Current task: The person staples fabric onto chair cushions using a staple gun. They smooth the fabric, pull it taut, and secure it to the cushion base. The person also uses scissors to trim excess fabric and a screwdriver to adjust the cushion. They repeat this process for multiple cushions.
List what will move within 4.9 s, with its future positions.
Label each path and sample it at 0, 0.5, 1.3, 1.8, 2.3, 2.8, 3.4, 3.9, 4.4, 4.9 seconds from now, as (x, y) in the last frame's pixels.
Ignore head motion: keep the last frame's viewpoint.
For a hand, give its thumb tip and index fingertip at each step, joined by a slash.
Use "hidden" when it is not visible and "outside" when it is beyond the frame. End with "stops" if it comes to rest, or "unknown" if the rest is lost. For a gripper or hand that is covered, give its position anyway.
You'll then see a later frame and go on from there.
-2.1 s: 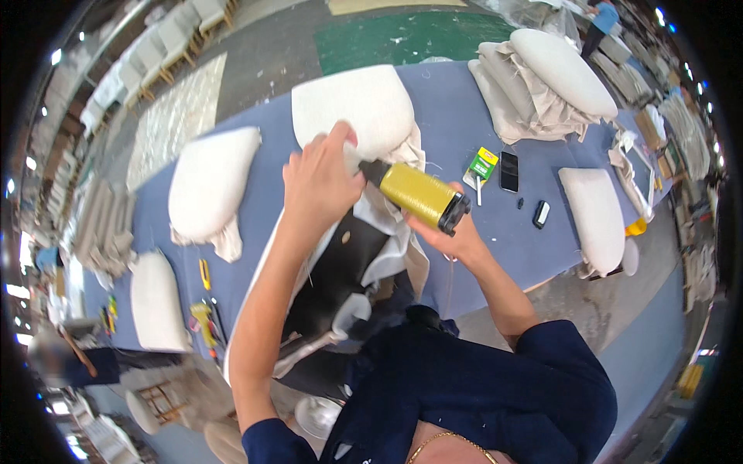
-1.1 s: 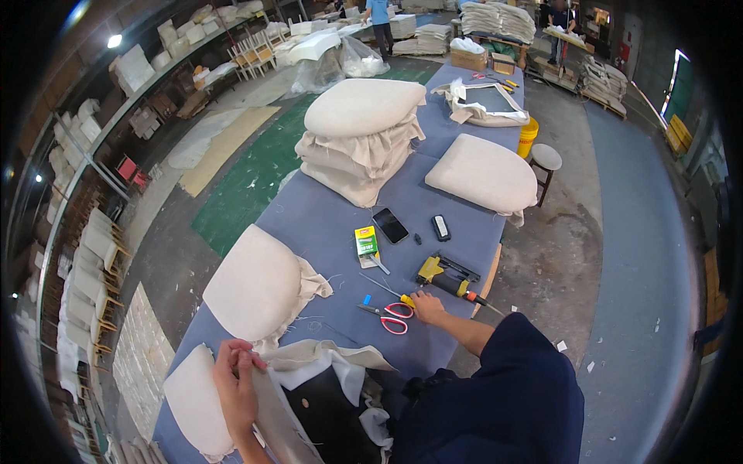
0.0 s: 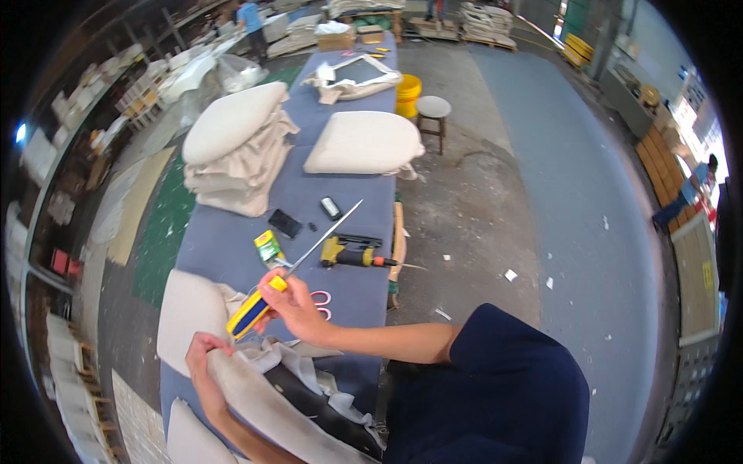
beige fabric chair cushion with black underside: (290, 400) (296, 402) (284, 423) (268, 422) (259, 422) (272, 425) (274, 419) (296, 413) (256, 455) (249, 446)
long screwdriver with yellow and blue handle: (267, 292) (273, 306) (251, 336) (225, 335) (203, 323) (149, 361) (156, 376) (161, 399) (283, 327) (317, 308)
left hand: (195, 341)/(218, 349) (202, 334)/(220, 336) (193, 360)/(216, 356) (181, 373)/(202, 366) (179, 371)/(204, 368) (184, 359)/(217, 353) (180, 356)/(216, 343) (201, 348)/(229, 336) (157, 413)/(186, 410) (163, 422)/(184, 413)
right hand: (262, 290)/(260, 289) (264, 303)/(261, 304) (247, 329)/(245, 325) (224, 327)/(225, 324) (207, 315)/(207, 306) (151, 329)/(143, 316) (168, 344)/(158, 336) (172, 367)/(157, 359) (283, 314)/(286, 313) (332, 308)/(324, 300)

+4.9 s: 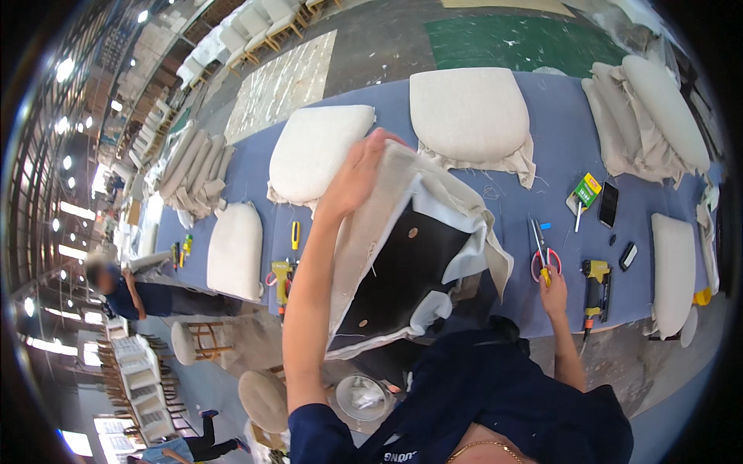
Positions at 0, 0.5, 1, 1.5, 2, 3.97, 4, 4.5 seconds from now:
beige fabric chair cushion with black underside: (401, 255) (420, 258) (414, 253) (403, 256) (415, 255) (434, 256) (435, 254) (425, 258)
yellow and black pneumatic staple gun: (596, 282) (596, 282) (561, 273) (494, 219) (502, 214) (520, 217) (518, 218) (515, 247)
left hand: (381, 129)/(403, 150) (430, 115)/(437, 121) (414, 122)/(416, 127) (417, 136)/(431, 150) (448, 158)/(437, 134) (454, 192)/(475, 132) (451, 194)/(475, 132) (454, 211)/(455, 139)
right hand: (541, 279)/(547, 268) (584, 259)/(597, 245) (535, 248)/(541, 228) (483, 223)/(488, 207) (479, 231)/(488, 210) (491, 234)/(502, 213) (489, 238)/(501, 216) (484, 255)/(490, 234)

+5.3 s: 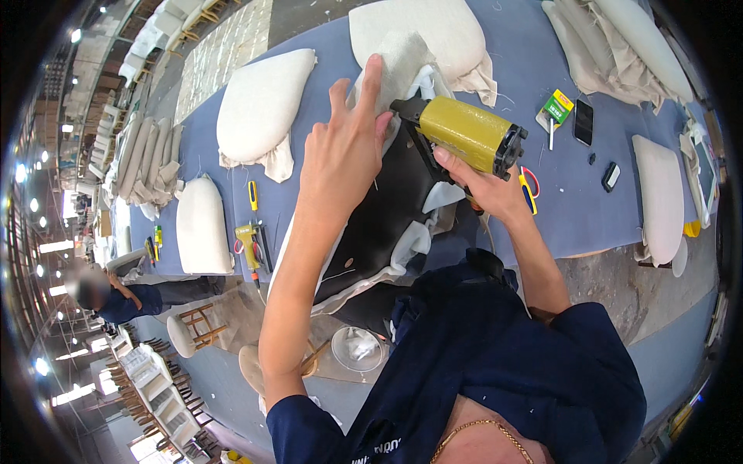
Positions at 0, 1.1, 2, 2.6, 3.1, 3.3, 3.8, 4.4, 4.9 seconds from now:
beige fabric chair cushion with black underside: (383, 191) (418, 200) (351, 200) (373, 205) (352, 213) (328, 219) (334, 210) (354, 214) (322, 234)
yellow and black pneumatic staple gun: (464, 135) (529, 236) (406, 154) (498, 210) (440, 204) (393, 178) (390, 206) (439, 253) (369, 291)
left hand: (383, 115)/(374, 61) (427, 117)/(448, 114) (336, 152)/(323, 98) (373, 146)/(386, 108) (318, 176)/(314, 152) (308, 191)/(283, 151) (316, 215)/(295, 154) (312, 199)/(341, 191) (267, 261)/(305, 255)
right hand: (436, 156)/(440, 133) (493, 249)/(498, 234) (387, 186)/(394, 159) (467, 236)/(470, 215) (417, 230)/(419, 211) (372, 211)/(373, 185) (383, 230)/(379, 210) (419, 279)/(412, 253) (384, 302)/(356, 280)

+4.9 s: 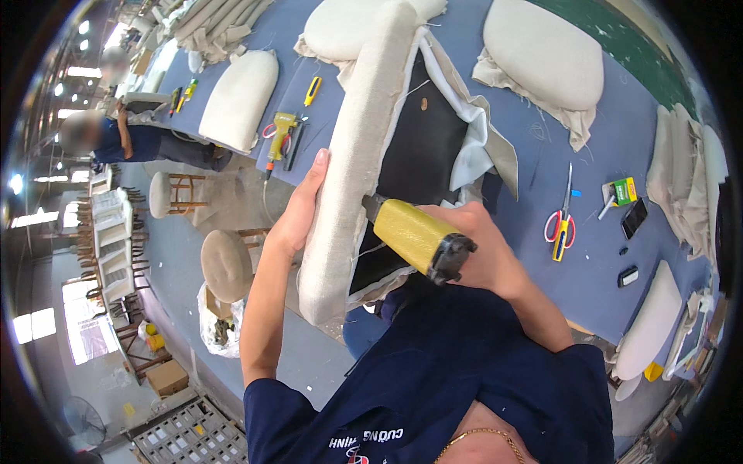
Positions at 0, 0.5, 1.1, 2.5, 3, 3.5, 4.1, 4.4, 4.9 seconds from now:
beige fabric chair cushion with black underside: (389, 157) (369, 170) (371, 176) (360, 187) (356, 193) (358, 204) (354, 202) (349, 176) (362, 155)
yellow and black pneumatic staple gun: (416, 237) (392, 205) (384, 236) (388, 286) (378, 270) (376, 297) (413, 284) (450, 229) (442, 206)
left hand: (320, 149)/(355, 167) (322, 199)/(295, 157) (329, 227)/(309, 158) (329, 279)/(300, 216) (289, 262)/(310, 251) (326, 289)/(294, 239) (342, 281)/(307, 216) (311, 228)/(295, 203) (306, 215)/(308, 184)
right hand: (423, 256)/(409, 219) (391, 236)/(390, 208) (395, 256)/(392, 233) (391, 299)/(381, 272) (379, 289)/(365, 259) (379, 312)/(365, 282) (401, 305)/(388, 280) (420, 266)/(413, 234) (421, 251)/(410, 218)

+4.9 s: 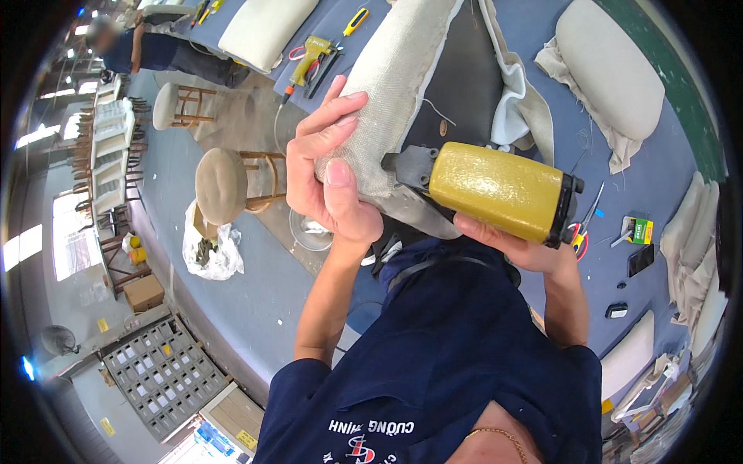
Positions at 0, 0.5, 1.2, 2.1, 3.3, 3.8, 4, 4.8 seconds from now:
beige fabric chair cushion with black underside: (430, 104) (453, 83) (528, 79) (554, 83) (594, 97) (565, 89) (585, 93) (517, 97)
yellow and black pneumatic staple gun: (496, 191) (556, 204) (589, 270) (669, 192) (641, 220) (587, 263) (609, 287) (609, 287)
left hand: (338, 160)/(347, 120) (410, 166)/(390, 125) (562, 48)/(559, 50) unknown
right hand: (457, 234)/(455, 193) (514, 235)/(519, 198) (577, 274)/(595, 275) (647, 192)/(649, 185) (620, 225)/(638, 214) (590, 246)/(608, 241) (604, 201)/(649, 193) (638, 167)/(622, 147)

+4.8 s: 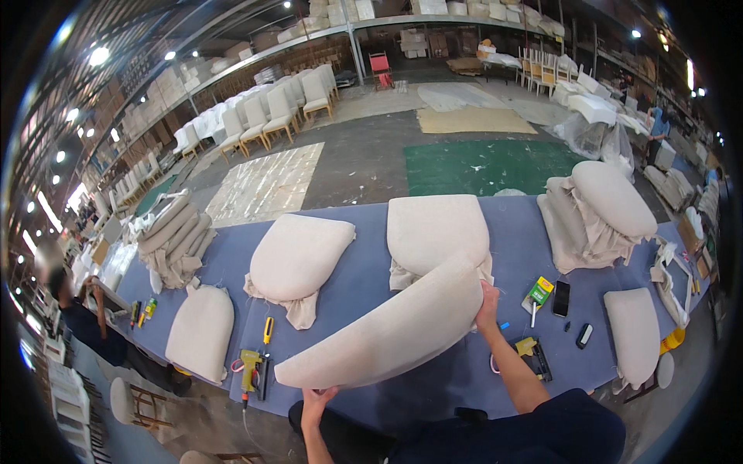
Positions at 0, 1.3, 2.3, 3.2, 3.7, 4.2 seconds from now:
beige fabric chair cushion with black underside: (389, 331) (433, 329) (436, 327) (406, 348) (450, 329) (447, 329)
yellow and black pneumatic staple gun: (531, 355) (531, 355) (531, 355) (559, 329) (533, 272) (514, 286)
left hand: (333, 392)/(317, 375) (421, 316)/(406, 292) (435, 342)/(434, 307) (426, 302)/(409, 232) (482, 290)/(472, 226) (478, 288)/(472, 224)
right hand: (483, 284)/(468, 286) (414, 316)/(411, 298) (440, 330)/(442, 294) (552, 335)/(554, 330) (529, 288)/(531, 271) (522, 312)/(531, 270)

